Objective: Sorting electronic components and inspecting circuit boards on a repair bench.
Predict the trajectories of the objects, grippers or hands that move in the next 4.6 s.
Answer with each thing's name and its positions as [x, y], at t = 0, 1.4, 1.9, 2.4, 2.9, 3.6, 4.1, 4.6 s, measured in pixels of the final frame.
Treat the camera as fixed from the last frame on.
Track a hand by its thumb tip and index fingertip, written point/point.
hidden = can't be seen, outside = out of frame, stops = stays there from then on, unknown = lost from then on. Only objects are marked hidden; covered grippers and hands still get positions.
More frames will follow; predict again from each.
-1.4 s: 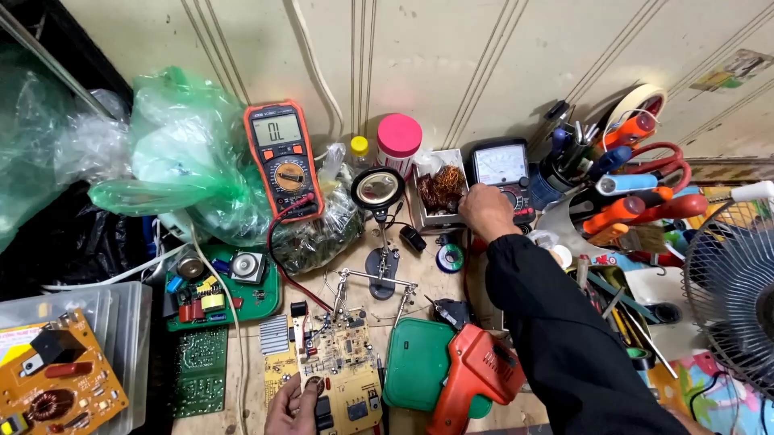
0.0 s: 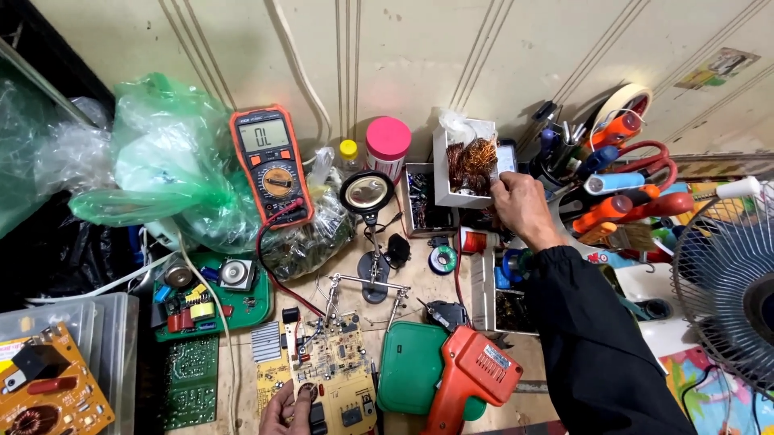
white box of copper coils: [467, 163] [437, 185] [430, 194] stops
blue and green solder spool: hidden [523, 266] [523, 266] [523, 266] [523, 266] [523, 266] [542, 259] [615, 315]
left hand: [305, 396]/[291, 388] [305, 398]/[290, 391] [302, 399]/[285, 391] [294, 401]/[281, 385] outside/[288, 415] [305, 432]/[296, 408] [322, 419]/[314, 393] [337, 416]/[329, 391]
right hand: [497, 181]/[503, 203] [467, 204]/[469, 210] [458, 219]/[471, 208] [607, 294]/[595, 282] [529, 331]/[540, 322] [544, 302]/[562, 281] [529, 274]/[552, 236] [609, 322]/[633, 300]

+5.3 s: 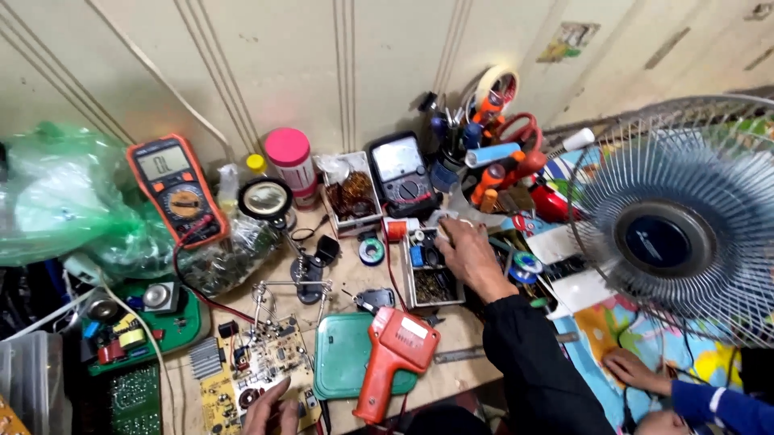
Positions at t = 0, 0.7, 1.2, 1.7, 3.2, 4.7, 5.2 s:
small white thread spool: [445, 227] [396, 187] [355, 152] stops
white divided box of components: [432, 269] [432, 269] [432, 269] [432, 269] [433, 265] outside outside
blue relay: [417, 256] [417, 256] [417, 256] [417, 256] [417, 256] outside outside
white plastic bobbin piece: hidden hidden hidden hidden [419, 233] outside outside
right hand: [440, 242]/[444, 220] [383, 194]/[392, 175] [352, 160]/[357, 150] [371, 166]/[371, 153] [452, 293]/[442, 284] outside/[342, 420] outside

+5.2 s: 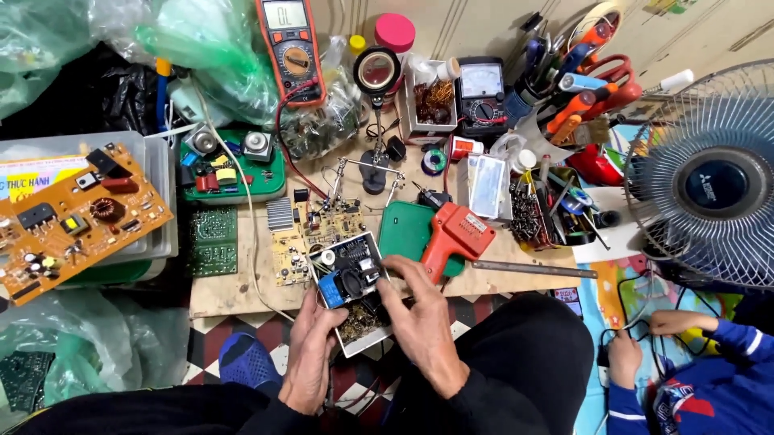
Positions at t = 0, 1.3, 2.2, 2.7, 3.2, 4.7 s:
white divided box of components: [356, 292] [352, 292] [362, 300] [360, 299] [363, 303] [367, 316]
blue relay: [330, 291] [333, 288] [346, 293] [348, 292] [353, 291] [384, 273]
white plastic bobbin piece: [327, 259] [327, 257] [342, 263] [340, 262] [347, 263] [347, 274]
left hand: [340, 313]/[326, 276] [330, 315]/[332, 267] [340, 320]/[334, 274] [342, 319]/[340, 274] [346, 321]/[337, 280] [345, 341]/[351, 285]
right hand: [382, 288]/[382, 265] [374, 295]/[379, 287] [377, 286]/[377, 265] [364, 297]/[366, 272] [350, 313]/[350, 278] [361, 315]/[361, 295]

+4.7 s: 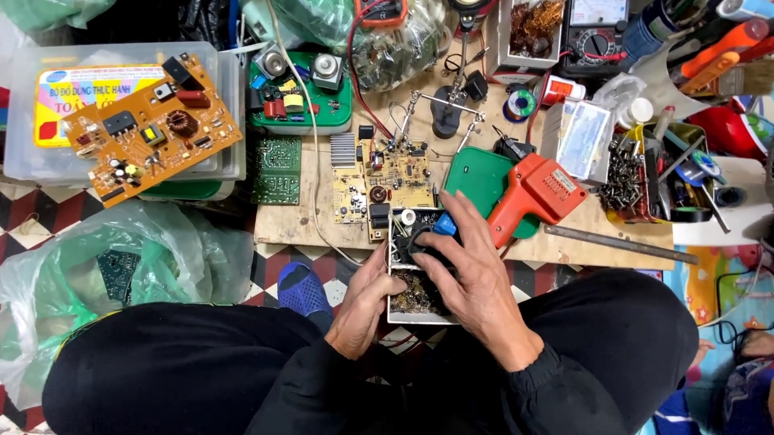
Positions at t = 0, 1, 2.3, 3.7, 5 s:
right hand: [418, 264]/[421, 244] [420, 270]/[403, 245] [445, 260]/[436, 223] [424, 245]/[420, 220] [414, 251]/[408, 240]

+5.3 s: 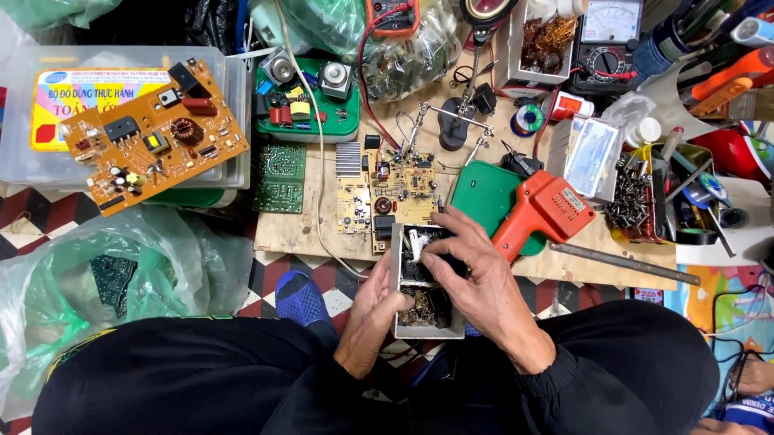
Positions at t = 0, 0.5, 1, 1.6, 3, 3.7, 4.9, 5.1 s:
white divided box of components: [428, 282] [428, 281] [427, 278] [454, 231] [600, 168] [590, 145] hidden hidden
blue relay: hidden [455, 247] [443, 240] [476, 187] [629, 142] [613, 118] hidden hidden
white plastic bobbin piece: [417, 244] [416, 245] [408, 242] [438, 192] [595, 139] hidden hidden hidden
left hand: [404, 303]/[403, 245] [403, 307]/[401, 244] [399, 302]/[402, 244] [433, 261]/[430, 201] [488, 205]/[466, 181] [297, 227]/[311, 223] [273, 245]/[272, 238] [190, 245]/[179, 219]
right hand: [426, 264]/[424, 258] [445, 261]/[437, 228] [456, 257]/[456, 239] [503, 253]/[494, 253] [629, 185]/[627, 190] [638, 143]/[636, 160] [333, 259]/[347, 210] [309, 245]/[325, 199]

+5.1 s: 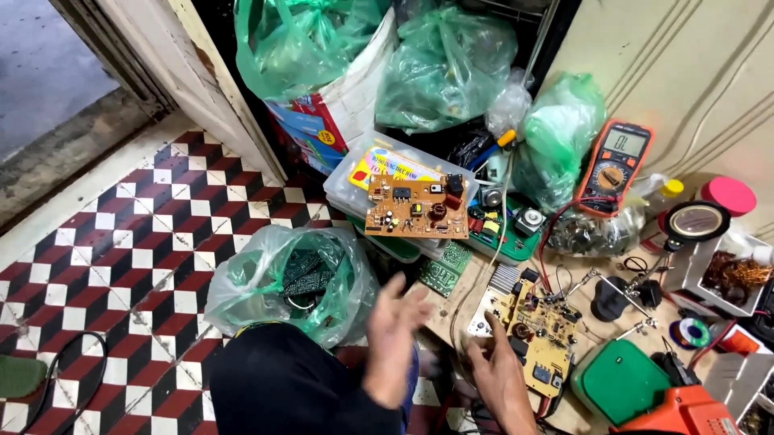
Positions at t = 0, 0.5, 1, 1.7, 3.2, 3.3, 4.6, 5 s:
orange circuit board: [417, 208] [414, 213] [441, 240] [419, 335] [294, 252] [294, 252] hidden hidden
clear plastic case with yellow label: [393, 178] [393, 178] [393, 178] [393, 178] [412, 191] [411, 196] [275, 291] [346, 270]
clear plastic case with torn white label: hidden hidden hidden [400, 242] hidden hidden [408, 208] [424, 193]
green plastic bag of circuit boards: [294, 284] [294, 284] [294, 284] [285, 277] [241, 206] stops
left hand: [412, 294]/[402, 272] [362, 237]/[352, 234] [366, 255]/[378, 251] [336, 309]/[306, 281] [347, 263]/[350, 257] [360, 234]/[353, 225] [212, 296]/[229, 294] [282, 264]/[301, 264]
right hand: [466, 339]/[489, 312] [469, 231]/[472, 228] [479, 285]/[475, 276] [464, 379]/[462, 369] [418, 249]/[438, 218] [410, 242]/[439, 212] [438, 237]/[432, 249] [455, 227]/[448, 232]

